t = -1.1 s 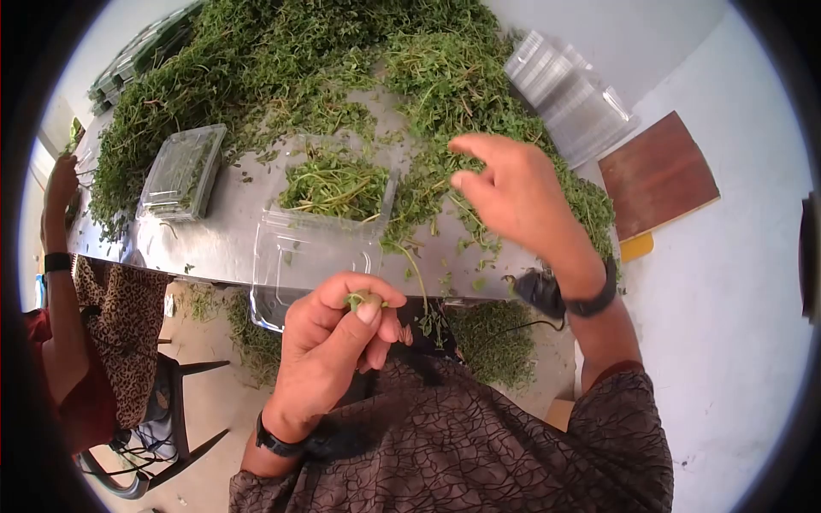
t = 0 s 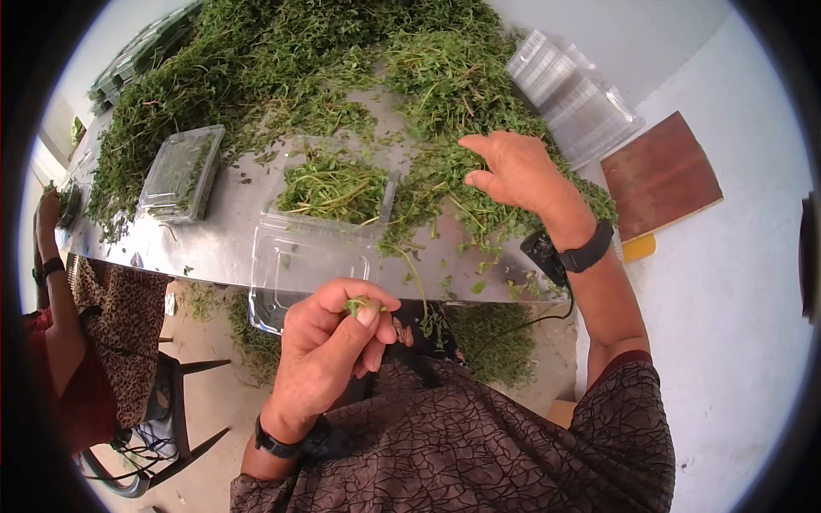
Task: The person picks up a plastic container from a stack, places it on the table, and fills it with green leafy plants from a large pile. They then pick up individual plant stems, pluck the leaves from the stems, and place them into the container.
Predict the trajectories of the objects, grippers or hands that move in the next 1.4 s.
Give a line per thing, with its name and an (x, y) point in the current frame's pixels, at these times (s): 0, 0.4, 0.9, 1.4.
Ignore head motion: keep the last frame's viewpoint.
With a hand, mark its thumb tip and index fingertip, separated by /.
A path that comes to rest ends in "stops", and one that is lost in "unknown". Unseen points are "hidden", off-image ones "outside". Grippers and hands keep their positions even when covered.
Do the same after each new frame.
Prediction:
small bunch of green stems: (359, 294) (359, 289) (375, 224) (274, 212)
leafy green sprig: hidden (488, 148) (408, 203) (309, 236)
right hand: (475, 173)/(468, 149) (488, 155)/(479, 142) (421, 211)/(416, 187) (388, 249)/(366, 195)

